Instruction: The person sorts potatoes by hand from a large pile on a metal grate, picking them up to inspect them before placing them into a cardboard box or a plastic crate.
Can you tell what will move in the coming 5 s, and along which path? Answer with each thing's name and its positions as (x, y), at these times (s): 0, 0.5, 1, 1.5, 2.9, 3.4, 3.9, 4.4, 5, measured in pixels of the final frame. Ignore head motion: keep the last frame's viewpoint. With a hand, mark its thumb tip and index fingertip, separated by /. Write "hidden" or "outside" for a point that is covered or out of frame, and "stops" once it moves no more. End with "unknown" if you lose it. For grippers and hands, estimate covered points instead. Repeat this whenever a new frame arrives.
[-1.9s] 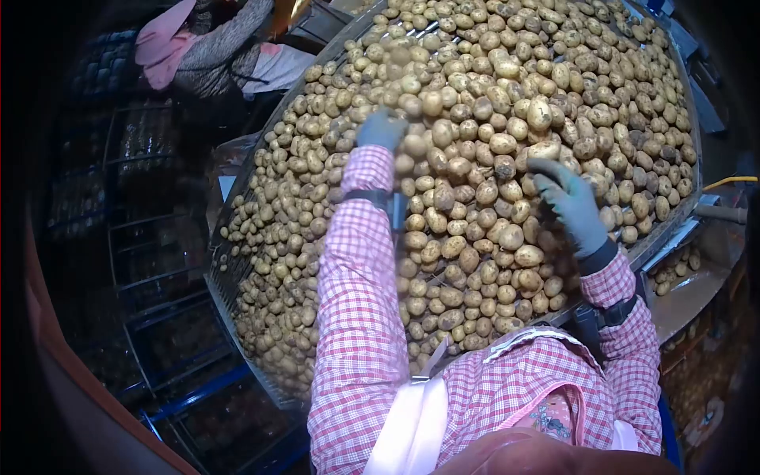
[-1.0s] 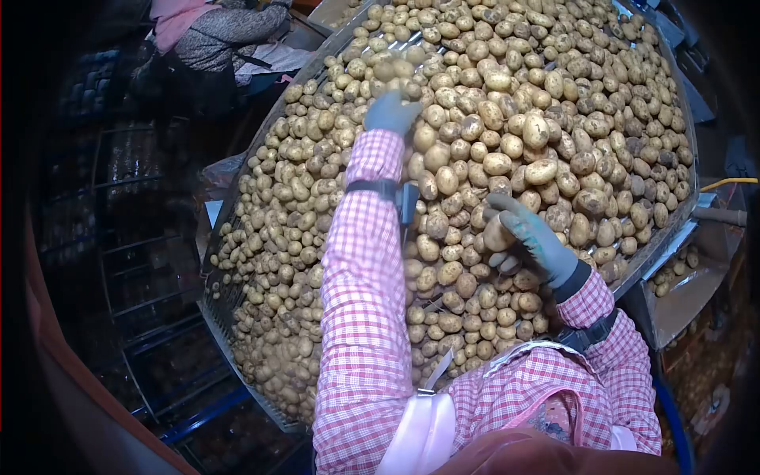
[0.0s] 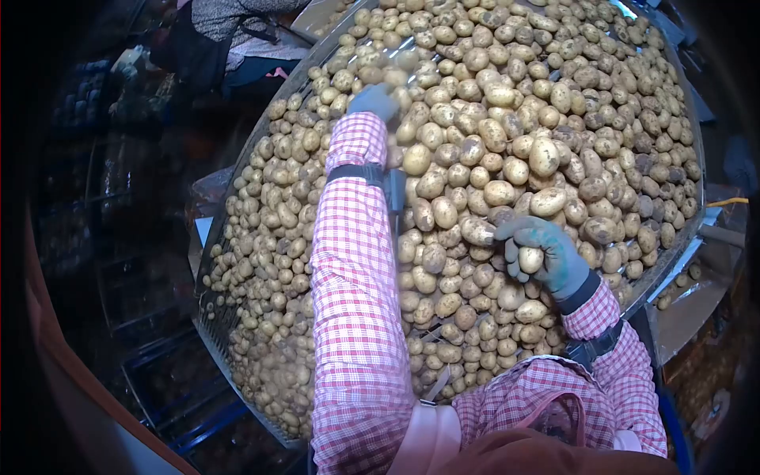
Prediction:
small pale potato: (531, 258) (535, 259) (564, 266) (583, 285) hidden hidden hidden hidden hidden
round pale potato: hidden hidden (546, 240) (583, 252) hidden hidden hidden hidden hidden
round speckled potato: hidden hidden hidden hidden hidden hidden hidden (365, 320) (455, 395)
left hand: (394, 98)/(386, 83) (400, 112)/(392, 102) (514, 102)/(499, 80) (536, 223)/(547, 218) (371, 338)/(363, 323) (325, 342)/(307, 339) (387, 351)/(367, 330) (364, 338)/(359, 313) (390, 312)/(380, 297)
right hand: (525, 231)/(502, 235) (527, 224)/(502, 231) (563, 217)/(520, 227) (607, 242)/(561, 237) (640, 309)/(626, 291) (512, 341)/(492, 331) (432, 382)/(421, 372) (435, 380)/(425, 368) (456, 387)/(444, 382)

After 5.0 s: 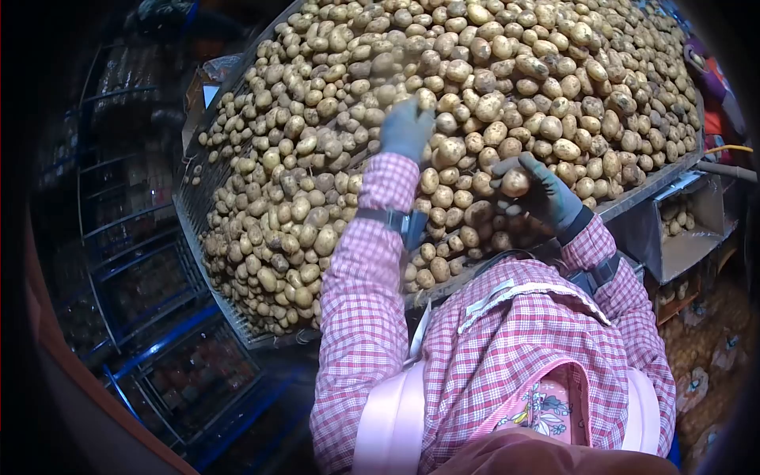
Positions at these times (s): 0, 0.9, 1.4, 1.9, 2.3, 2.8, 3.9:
round speckled potato: (514, 183) (528, 146) (618, 234) hidden hidden hidden hidden
tan potato: (424, 100) (500, 125) (624, 207) hidden hidden hidden hidden
oval speckled potato: hidden (441, 148) (634, 210) hidden hidden hidden hidden
left hand: (436, 116)/(426, 107) (422, 134)/(446, 122) (644, 211)/(648, 201) (542, 237)/(534, 203) (425, 217)/(396, 190) (373, 192)/(356, 173) (436, 216)/(447, 209)
right hand: (520, 164)/(500, 170) (509, 126)/(493, 115) (631, 209)/(625, 194) (664, 194)/(654, 175) (450, 274)/(436, 266) (421, 239)/(415, 243) (465, 223)/(451, 232)

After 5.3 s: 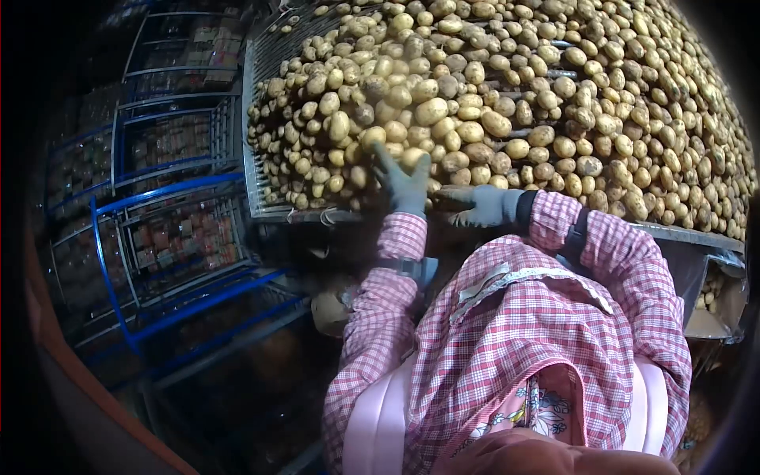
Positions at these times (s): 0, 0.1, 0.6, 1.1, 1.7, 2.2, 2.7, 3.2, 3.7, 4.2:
brown potato: hidden hidden hidden hidden (623, 81) (651, 156) (648, 211) (681, 299) hidden hidden
tan oval potato: hidden hidden hidden hidden hidden (536, 97) (654, 176) (697, 275) hidden hidden
left hand: (425, 157)/(375, 144) (433, 148)/(385, 129) (513, 43)/(478, 22) (445, 40)/(454, 41) (501, 97)/(497, 79) (541, 107)/(534, 87) (649, 170)/(654, 157) (693, 210)/(689, 212) (661, 199)/(660, 194) (535, 138)/(525, 92)
right hand: (455, 220)/(440, 190) (450, 212)/(434, 180) (486, 146)/(477, 120) (624, 95)/(621, 92) (631, 72)/(617, 70) (657, 135)/(640, 132) (655, 182)/(640, 177) (698, 290)/(690, 271) (713, 336)/(714, 330) (550, 205)/(543, 180)

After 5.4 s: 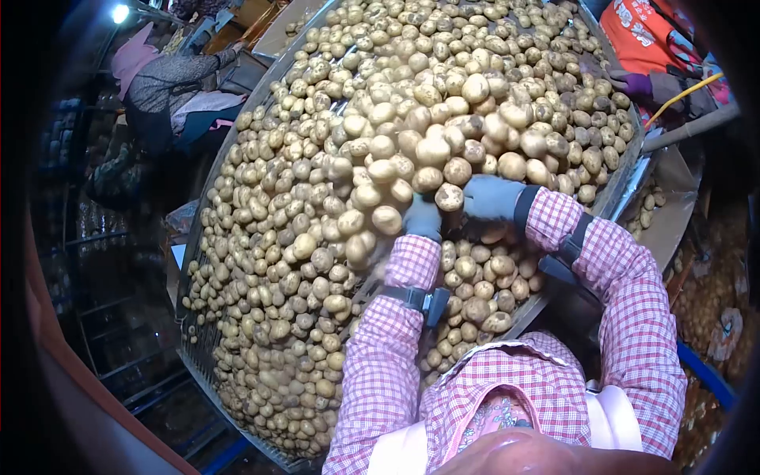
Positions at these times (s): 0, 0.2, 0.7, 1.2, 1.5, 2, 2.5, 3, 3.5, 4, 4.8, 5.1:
long yellow potato: hidden hidden hidden hidden hidden (260, 299) (342, 343) (348, 369) (351, 379) (348, 405) (405, 409) (447, 419)
long tan potato: hidden hidden hidden hidden hidden hidden hidden hidden hidden hidden (387, 409) (422, 417)
left hand: (440, 207)/(431, 201) (449, 141)/(443, 135) (298, 295)/(279, 293) (247, 334)/(241, 337) (277, 301)/(263, 297) (268, 308)/(251, 299) (310, 359)/(295, 346) (250, 390)/(248, 393) (295, 333)/(279, 315) (268, 381)/(257, 378) (283, 313)/(271, 295) (279, 293)/(282, 280)
right hand: (464, 206)/(469, 206) (464, 151)/(473, 152) (488, 127)/(473, 119) (414, 258)/(405, 250) (347, 331)/(341, 323) (345, 363)/(347, 356) (328, 325)/(324, 331) (332, 351)/(330, 358) (339, 376)/(334, 360) (339, 405)/(336, 392) (400, 408)/(385, 382) (455, 404)/(418, 394)

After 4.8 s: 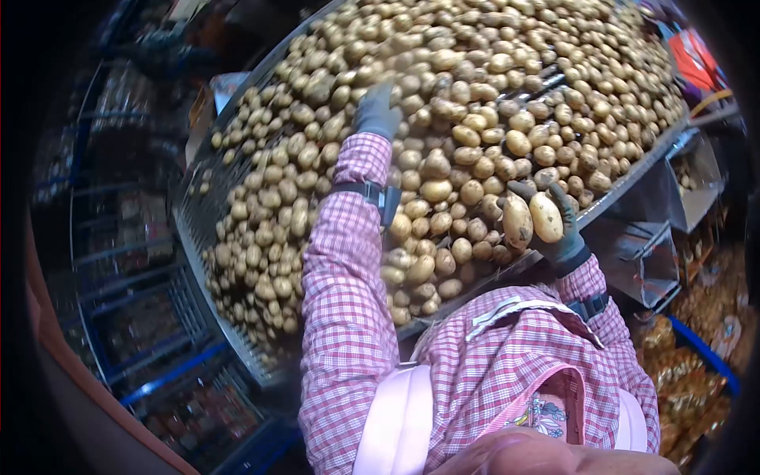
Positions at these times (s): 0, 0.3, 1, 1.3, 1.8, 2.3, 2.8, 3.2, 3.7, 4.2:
long yellow potato: (545, 217) (591, 231) (683, 302) (698, 310) hidden hidden hidden hidden hidden hidden
long tan potato: (517, 222) (564, 227) (679, 294) (699, 291) hidden hidden hidden hidden hidden hidden
oval yellow potato: hidden hidden (674, 254) (714, 276) hidden hidden hidden hidden hidden hidden
left hand: (393, 108)/(391, 85) (407, 82)/(410, 75) (688, 240)/(683, 236) (717, 257)/(717, 256) (645, 206)/(646, 200) (389, 275)/(373, 251) (456, 204)/(414, 185) (449, 213)/(428, 197) (387, 234)/(360, 219) (442, 216)/(416, 198)
right hand: (545, 210)/(525, 180) (605, 202)/(566, 192) (691, 290)/(692, 282) (708, 311)/(709, 293) (687, 262)/(678, 248) (589, 142)/(570, 143) (516, 165)/(501, 169) (540, 175)/(524, 177) (520, 194)/(504, 202) (510, 204)/(495, 212)

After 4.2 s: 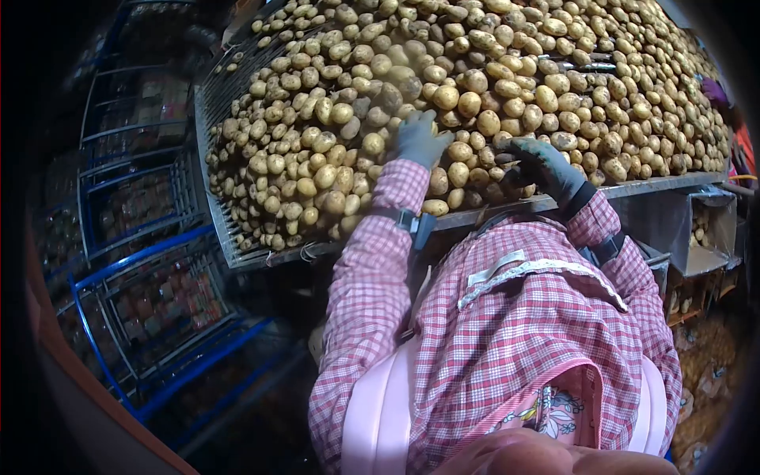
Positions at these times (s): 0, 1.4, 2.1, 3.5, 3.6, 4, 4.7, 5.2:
large yellow potato: hidden hidden hidden (493, 121) (500, 127) (583, 176) (667, 317) hidden
small round potato: hidden hidden hidden (520, 147) (522, 157) (588, 211) (654, 332) (672, 327)
left hand: (449, 135)/(429, 111) (618, 244)/(628, 225) (447, 194)/(442, 180) (482, 111)/(497, 104) (489, 119)/(504, 112) (545, 146)/(556, 132) (586, 132)/(582, 144) (605, 194)/(612, 185)
right hand: (517, 141)/(500, 146) (674, 291)/(672, 275) (530, 136)/(521, 132) (522, 123)/(504, 120) (521, 127)/(502, 124) (600, 175)/(574, 176) (674, 323)/(666, 307) (692, 324)/(686, 311)

